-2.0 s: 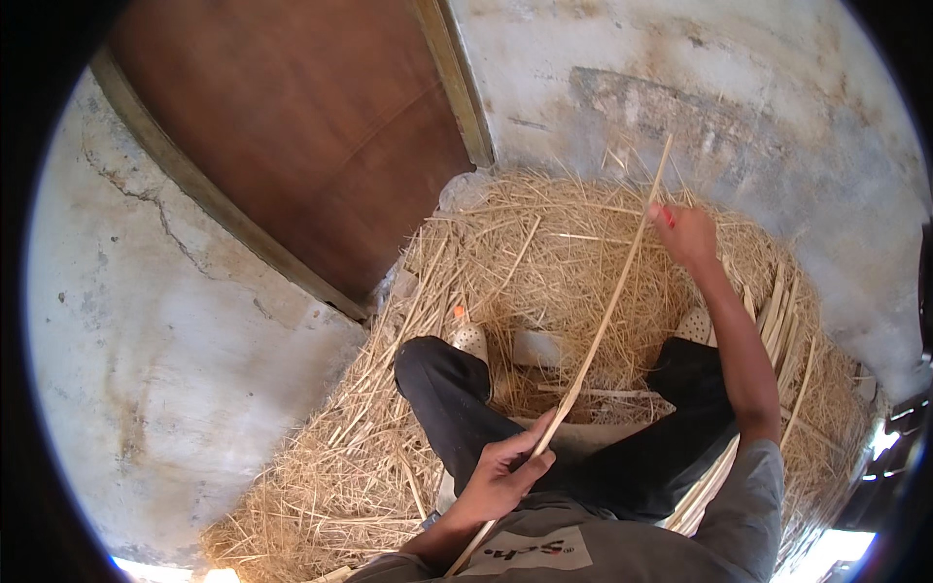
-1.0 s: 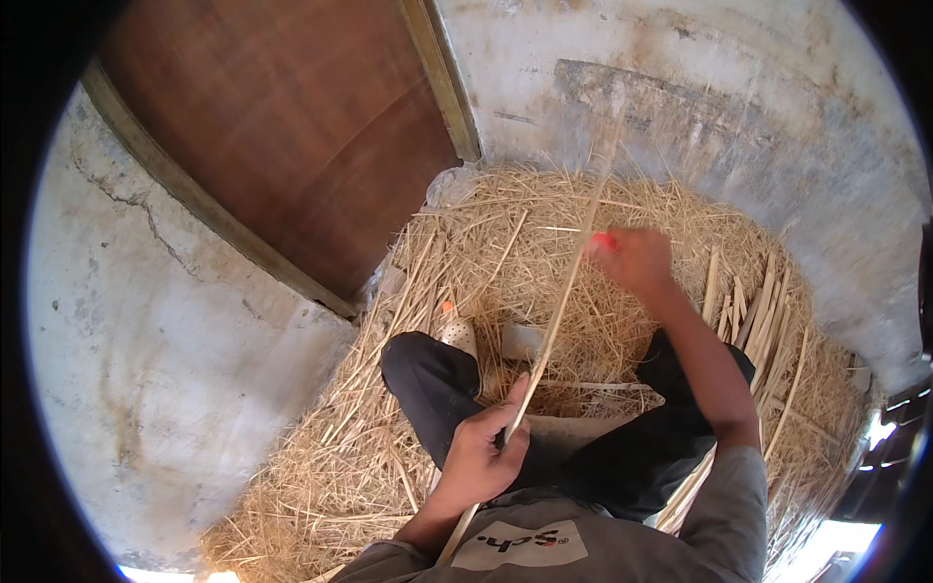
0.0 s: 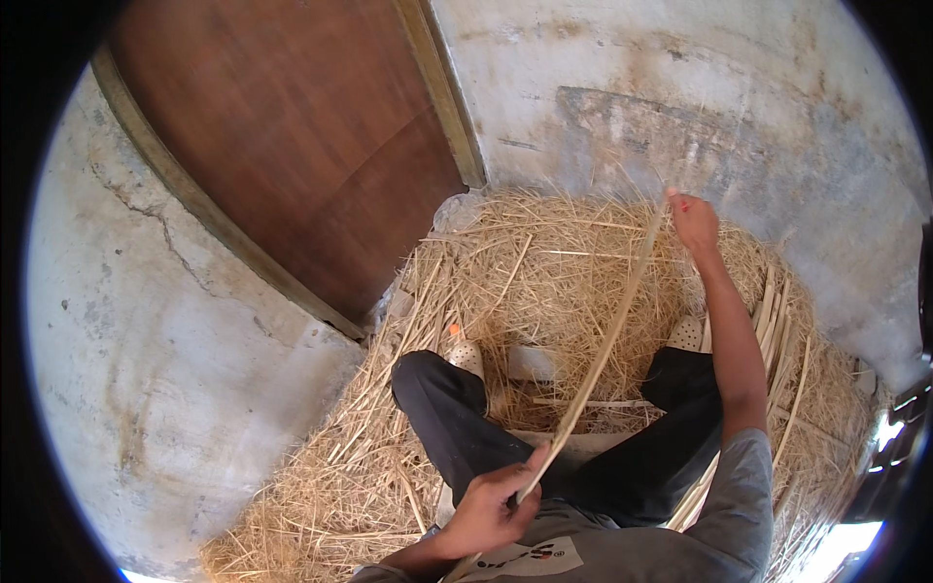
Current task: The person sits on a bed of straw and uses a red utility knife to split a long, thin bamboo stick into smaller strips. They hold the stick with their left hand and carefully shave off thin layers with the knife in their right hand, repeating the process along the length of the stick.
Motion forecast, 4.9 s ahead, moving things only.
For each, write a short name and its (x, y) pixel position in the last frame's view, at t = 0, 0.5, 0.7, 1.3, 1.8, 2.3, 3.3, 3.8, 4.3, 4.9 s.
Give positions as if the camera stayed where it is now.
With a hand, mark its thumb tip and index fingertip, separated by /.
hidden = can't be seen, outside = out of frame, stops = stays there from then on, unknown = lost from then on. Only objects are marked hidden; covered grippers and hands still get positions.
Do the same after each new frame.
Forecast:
long bamboo strip: (570, 417) (541, 389) (538, 371) (551, 384) (540, 384) (534, 371) (532, 376) (528, 386) (536, 400) (550, 433)
red utility knife: (681, 204) (633, 267) (565, 353) (616, 245) (584, 297) (581, 287) (569, 316) (570, 305) (597, 279) (702, 231)
left hand: (529, 495)/(543, 460) (521, 446)/(527, 404) (521, 429)/(529, 389) (536, 441)/(538, 399) (530, 436)/(526, 395) (518, 436)/(523, 403) (517, 440)/(519, 401) (510, 452)/(514, 423) (511, 478)/(515, 433) (523, 489)/(531, 447)
right hand: (669, 186)/(679, 214) (604, 279)/(632, 282) (553, 375)/(576, 347) (581, 269)/(599, 271) (571, 305)/(590, 301) (561, 303)/(597, 302) (550, 330)/(586, 322) (558, 311)/(581, 303) (581, 283)/(609, 285) (686, 221)/(705, 250)

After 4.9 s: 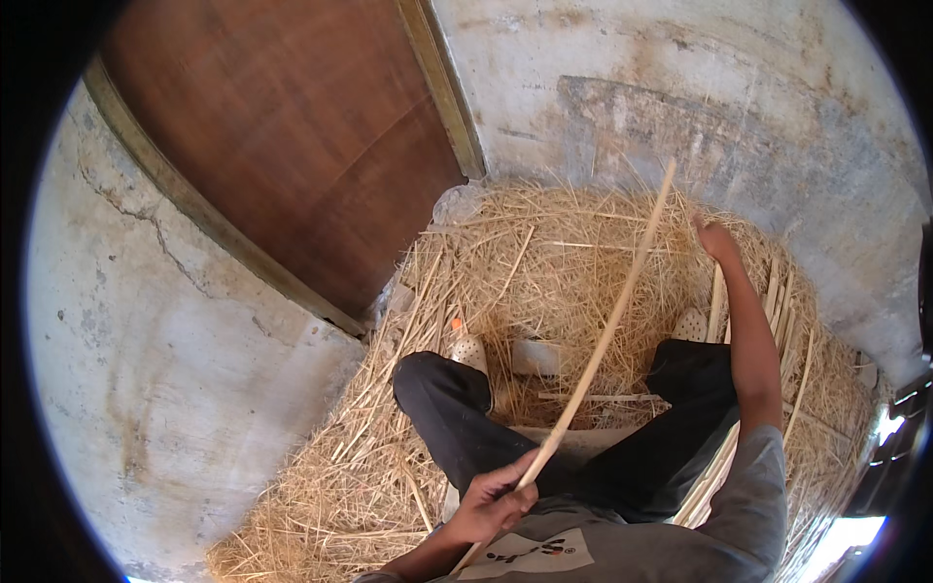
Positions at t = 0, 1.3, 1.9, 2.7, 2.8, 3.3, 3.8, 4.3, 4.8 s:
long bamboo strip: (557, 434) (541, 373) (556, 401) (580, 405) (577, 365) (562, 345) (556, 343) (559, 344) (558, 353)
red utility knife: (701, 222) (605, 246) (649, 193) (627, 243) (623, 250) (602, 292) (590, 315) (603, 277) (604, 272)
left hand: (531, 493)/(537, 450) (527, 424)/(541, 416) (539, 457)/(551, 439) (559, 449)/(574, 447) (560, 407)/(577, 407) (549, 393)/(566, 391) (535, 389)/(559, 385) (537, 392)/(563, 388) (536, 400)/(561, 399)
right hand: (685, 211)/(705, 241) (581, 263)/(618, 260) (633, 196)/(657, 202) (729, 215)/(741, 239) (708, 202)/(720, 227) (584, 306)/(621, 303) (571, 328)/(608, 314) (583, 295)/(622, 283) (584, 297)/(622, 264)

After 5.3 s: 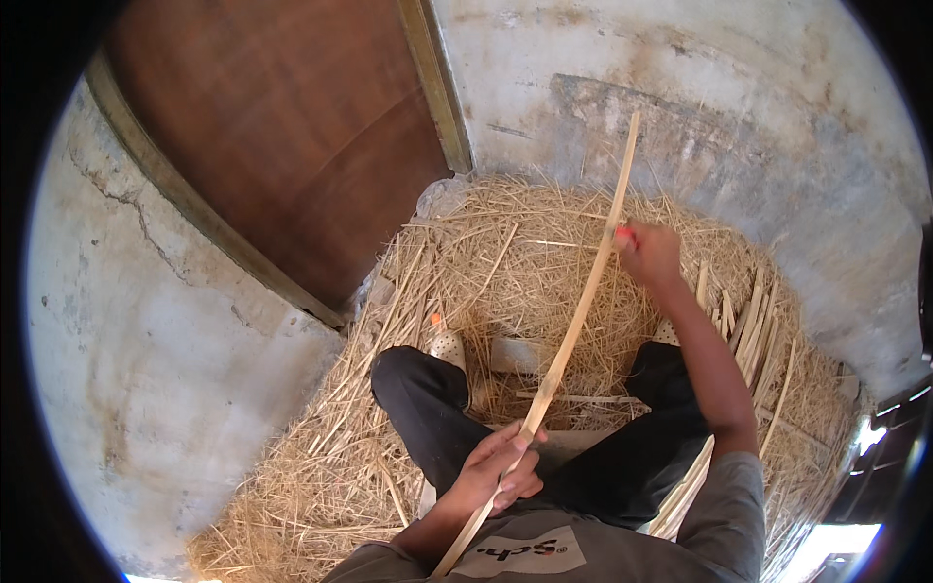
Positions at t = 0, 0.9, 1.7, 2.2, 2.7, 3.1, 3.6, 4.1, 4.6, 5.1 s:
long bamboo strip: (545, 394) (532, 366) (528, 380) (556, 446) (536, 359) (543, 359) (540, 359) (553, 394) (570, 455) (535, 365)
red utility knife: (624, 235) (570, 329) (600, 254) (702, 185) (624, 280) (598, 272) (597, 263) (647, 215) (631, 254) (608, 302)
left hand: (522, 434)/(545, 437) (510, 412)/(532, 414) (505, 428)/(529, 432) (525, 491)/(542, 494) (521, 407)/(534, 410) (525, 409)/(540, 412) (523, 410)/(538, 413) (530, 448)/(542, 444) (539, 506)/(551, 503) (519, 416)/(534, 414)
right hand: (612, 231)/(627, 238) (558, 330)/(593, 319) (579, 264)/(614, 264) (699, 178)/(700, 199) (601, 283)/(629, 288) (578, 284)/(609, 284) (584, 254)/(614, 257) (628, 218)/(648, 227) (710, 200)/(715, 216) (592, 310)/(613, 303)

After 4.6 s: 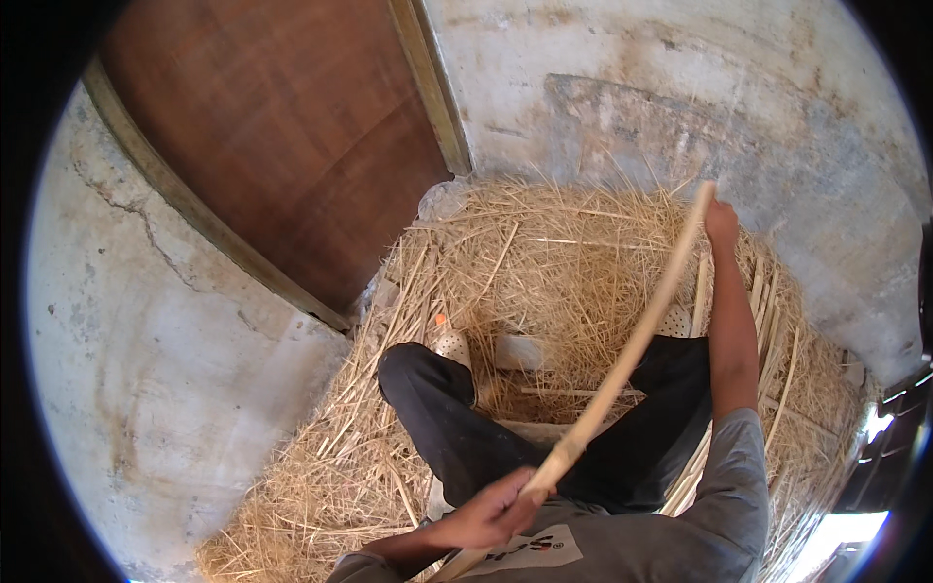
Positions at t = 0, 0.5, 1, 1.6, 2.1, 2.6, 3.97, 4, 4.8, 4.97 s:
long bamboo strip: (573, 443) (535, 355) (539, 351) (543, 364) (567, 435) (531, 351) (558, 394) (558, 396) (529, 371) (540, 343)
red utility knife: (626, 246) (605, 293) (585, 287) (613, 237) (704, 186) (586, 305) (659, 193) (660, 194) (663, 207) (584, 298)
left hand: (544, 494)/(556, 492) (521, 405)/(536, 404) (526, 407)/(540, 408) (529, 417)/(543, 417) (542, 487)/(552, 482) (516, 400)/(529, 400) (539, 451)/(550, 444) (539, 454)/(550, 447) (517, 421)/(529, 414) (526, 395)/(537, 391)
right hand: (704, 191)/(710, 207) (589, 302)/(610, 294) (564, 293)/(595, 290) (588, 242)/(612, 236) (697, 180)/(707, 206) (570, 320)/(588, 302) (643, 189)/(662, 205) (645, 190)/(664, 204) (651, 201)/(666, 232) (576, 296)/(604, 289)

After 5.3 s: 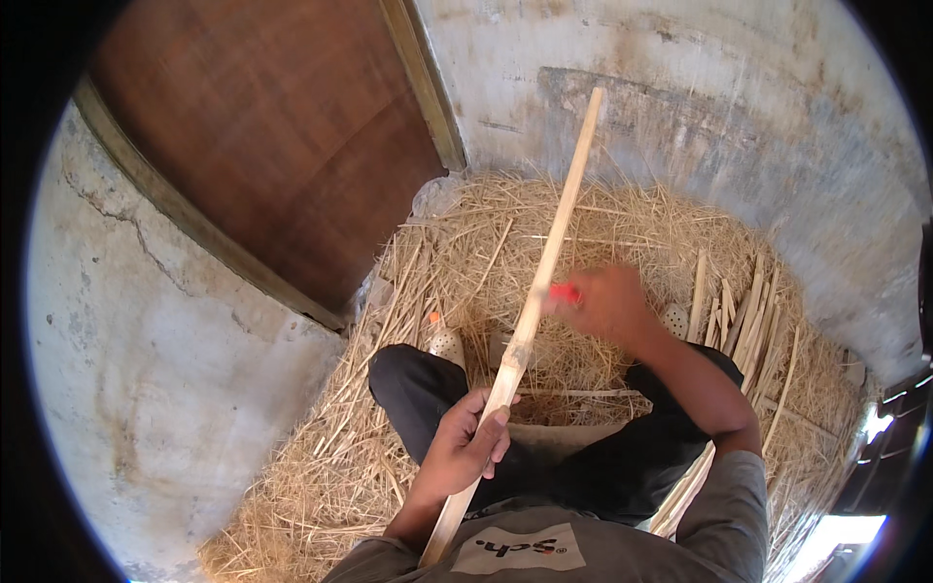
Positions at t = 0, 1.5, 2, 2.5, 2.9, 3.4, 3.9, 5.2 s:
long bamboo strip: (518, 356) (520, 378) (548, 412) (559, 355) (543, 305) (545, 305) (556, 321) (564, 362)
red utility knife: (563, 294) (604, 217) (678, 176) (703, 200) (583, 279) (579, 270) (632, 225) (668, 138)
left hand: (505, 406)/(517, 400) (506, 439)/(517, 426) (525, 473)/(539, 459) (540, 413)/(546, 406) (540, 344)/(548, 348) (540, 356)/(544, 355) (547, 371)/(562, 370) (549, 414)/(558, 414)
right hand: (548, 299)/(583, 290) (586, 218)/(619, 220) (668, 165)/(685, 182) (696, 193)/(705, 233) (567, 290)/(599, 279) (559, 284)/(601, 264) (606, 221)/(626, 239) (650, 136)/(674, 146)

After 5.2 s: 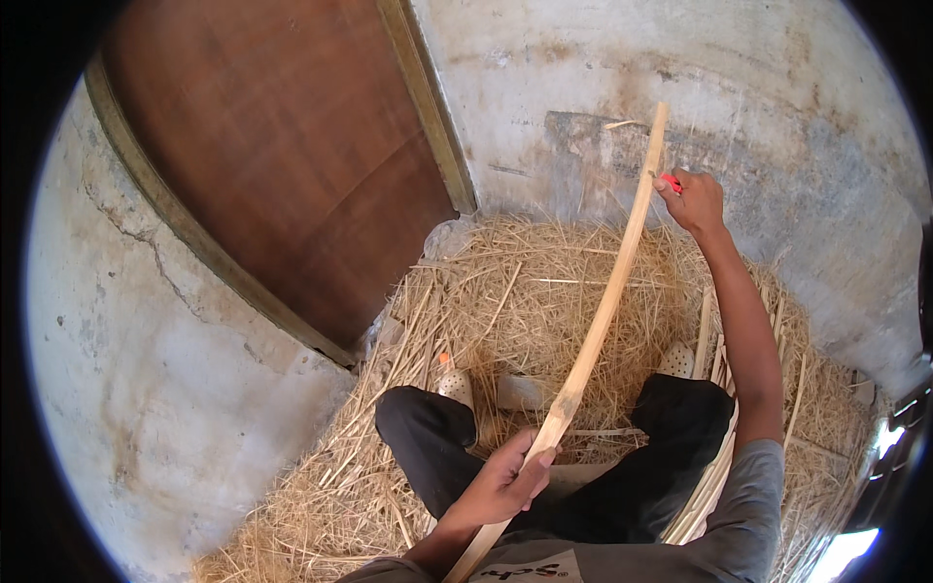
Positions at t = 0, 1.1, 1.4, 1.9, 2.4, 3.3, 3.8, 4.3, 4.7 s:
long bamboo strip: (566, 404) (546, 358) (541, 374) (537, 374) (542, 397) (553, 446) (540, 376) (542, 384) (546, 389)
red utility knife: (669, 182) (583, 337) (573, 345) (593, 286) (603, 284) (697, 164) (597, 292) (594, 285) (596, 294)
left hand: (551, 452)/(560, 451) (539, 404)/(552, 381) (531, 414)/(550, 390) (529, 418)/(547, 394) (526, 439)/(548, 416) (529, 495)/(553, 472) (522, 413)/(541, 394) (523, 421)/(536, 390) (531, 429)/(544, 396)
right hand: (651, 182)/(675, 190) (567, 351)/(603, 337) (556, 356)/(599, 337) (572, 281)/(611, 281) (584, 297)/(619, 285) (688, 154)/(710, 177) (584, 295)/(612, 299) (568, 305)/(603, 301) (577, 301)/(614, 289)

